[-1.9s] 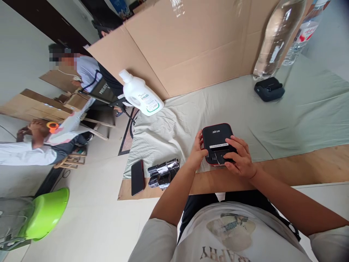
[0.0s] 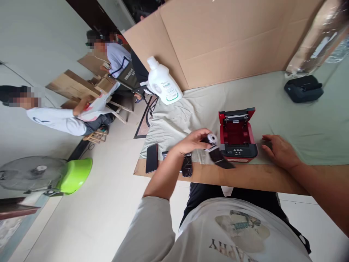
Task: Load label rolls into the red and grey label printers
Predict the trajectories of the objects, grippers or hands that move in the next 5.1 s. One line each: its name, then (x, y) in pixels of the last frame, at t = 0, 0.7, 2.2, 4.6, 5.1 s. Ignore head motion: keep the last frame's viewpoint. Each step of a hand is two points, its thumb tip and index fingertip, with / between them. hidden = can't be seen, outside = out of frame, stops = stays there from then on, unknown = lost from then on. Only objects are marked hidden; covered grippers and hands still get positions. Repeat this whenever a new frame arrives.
red and black label printer: (237, 137) (237, 137) (237, 137) (236, 139) (183, 104)
black label roll with white core: (213, 140) (168, 144) stops
black label roll with white core: (187, 156) (187, 156) (240, 139) hidden hidden
left hand: (212, 147)/(212, 138) (170, 148)/(173, 139) (239, 134)/(241, 134) (221, 147)/(216, 132) (171, 103)/(176, 103)
right hand: (261, 145)/(261, 137) (259, 145)/(260, 136) (260, 143)/(259, 137) (252, 143)/(245, 136) (240, 145)/(237, 143)

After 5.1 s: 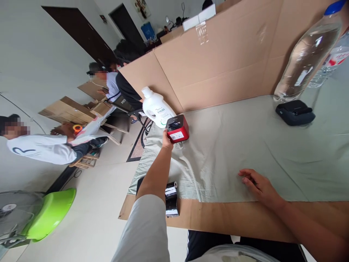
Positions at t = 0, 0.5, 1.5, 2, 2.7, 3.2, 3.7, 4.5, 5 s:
dark grey label printer: (295, 113) (295, 113) (289, 110) (280, 117) (225, 168) (228, 166) (232, 166) (233, 168) (237, 172)
left hand: (166, 130)/(171, 129) (159, 132)/(161, 132) unknown
right hand: (244, 178)/(240, 174) (242, 180)/(239, 177) (282, 115)/(301, 103) (273, 126)/(294, 112) (226, 180)/(232, 155) (233, 169)/(234, 149) (234, 166)/(236, 149) (238, 170)/(235, 149) (248, 153)/(250, 163)

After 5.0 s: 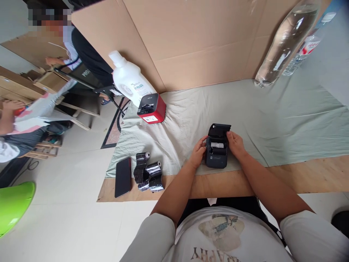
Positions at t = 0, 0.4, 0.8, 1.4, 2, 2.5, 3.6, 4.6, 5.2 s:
small black label roll: (217, 146) (217, 146) (213, 146) (166, 166) (176, 168) stops
black label roll with white core: (153, 168) (153, 168) (153, 168) (154, 169) (154, 169) (175, 207) (213, 144) hidden hidden
left hand: (207, 147)/(208, 136) (205, 144)/(204, 139) (210, 147)/(208, 143) (167, 165)/(170, 163) (155, 169)/(160, 161) (173, 211)/(181, 193) (211, 146)/(214, 142) (208, 150)/(203, 139) (211, 153)/(206, 141)
right hand: (228, 131)/(229, 141) (219, 135)/(219, 141) (219, 136)/(219, 140) (219, 137)/(219, 139) (219, 137)/(219, 139) (218, 137)/(218, 140) (219, 136)/(218, 140) (217, 145)/(215, 141) (215, 151)/(212, 141)

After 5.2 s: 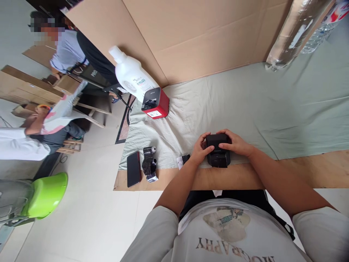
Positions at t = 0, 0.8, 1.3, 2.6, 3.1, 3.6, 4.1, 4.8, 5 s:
red and black label printer: (155, 103) (155, 103) (155, 103) (165, 103) (218, 134) (220, 139) (219, 140) (219, 139) (217, 138)
dark grey label printer: (218, 149) (219, 127) (277, 80) (277, 83) stops
left hand: (214, 147)/(210, 134) (206, 137)/(199, 134) (213, 142)/(211, 141) (170, 105)/(149, 96) (231, 155)/(207, 137) (224, 164)/(209, 148) (204, 148)/(201, 132) (206, 146)/(200, 125) (207, 146)/(198, 124)
right hand: (219, 144)/(216, 134) (219, 139)/(224, 119) (265, 91)/(294, 79) (263, 124)/(274, 116) (233, 110)/(221, 116) (229, 115)/(221, 117) (222, 160)/(224, 155) stops

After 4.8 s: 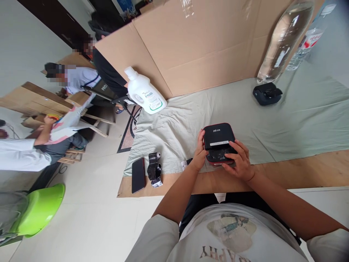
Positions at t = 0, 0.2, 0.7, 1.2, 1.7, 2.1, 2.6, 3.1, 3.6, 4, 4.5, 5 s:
black label roll with white core: (154, 156) (154, 156) (154, 156) (154, 156) (154, 156) (155, 156) (155, 156) (176, 153) (211, 157) (223, 141) (221, 140) (220, 143)
black label roll with white core: hidden (218, 142) (221, 139) (220, 141) (185, 153) (167, 162) stops
left hand: (208, 150)/(202, 131) (209, 150)/(200, 130) (216, 138)/(221, 135) (220, 142)/(221, 137) (188, 152)/(190, 146) (166, 162)/(169, 156) (155, 159)/(160, 152) (178, 160)/(177, 148) (212, 165)/(215, 154) (219, 144)/(227, 138) (221, 143)/(223, 140) (208, 131)/(208, 118)
right hand: (222, 163)/(225, 156) (223, 163)/(225, 156) (223, 164)/(226, 153) (225, 163)/(228, 152) (228, 165)/(230, 148) (226, 162)/(231, 148) (226, 161)/(230, 148) (227, 162)/(229, 149) (224, 184)/(220, 177) (231, 161)/(220, 159) (225, 159)/(219, 156) (227, 159)/(221, 157)

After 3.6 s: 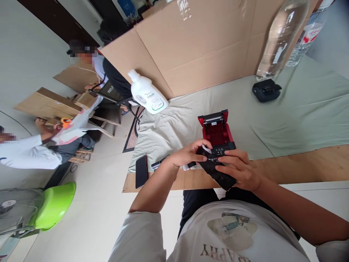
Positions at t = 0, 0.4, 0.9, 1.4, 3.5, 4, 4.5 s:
red and black label printer: (217, 135) (217, 135) (217, 135) (217, 138) hidden (162, 111) (161, 111)
black label roll with white core: (207, 151) (220, 137) (219, 137) (217, 139) hidden hidden hidden
left hand: (208, 159)/(211, 149) (217, 140)/(225, 134) (220, 140)/(221, 136) (205, 127)/(205, 115) unknown
right hand: (220, 177)/(216, 170) (227, 156)/(217, 154) (222, 154)/(216, 152) (224, 154)/(218, 152) (216, 138)/(213, 133) (214, 140)/(210, 137) (219, 164)/(212, 152)

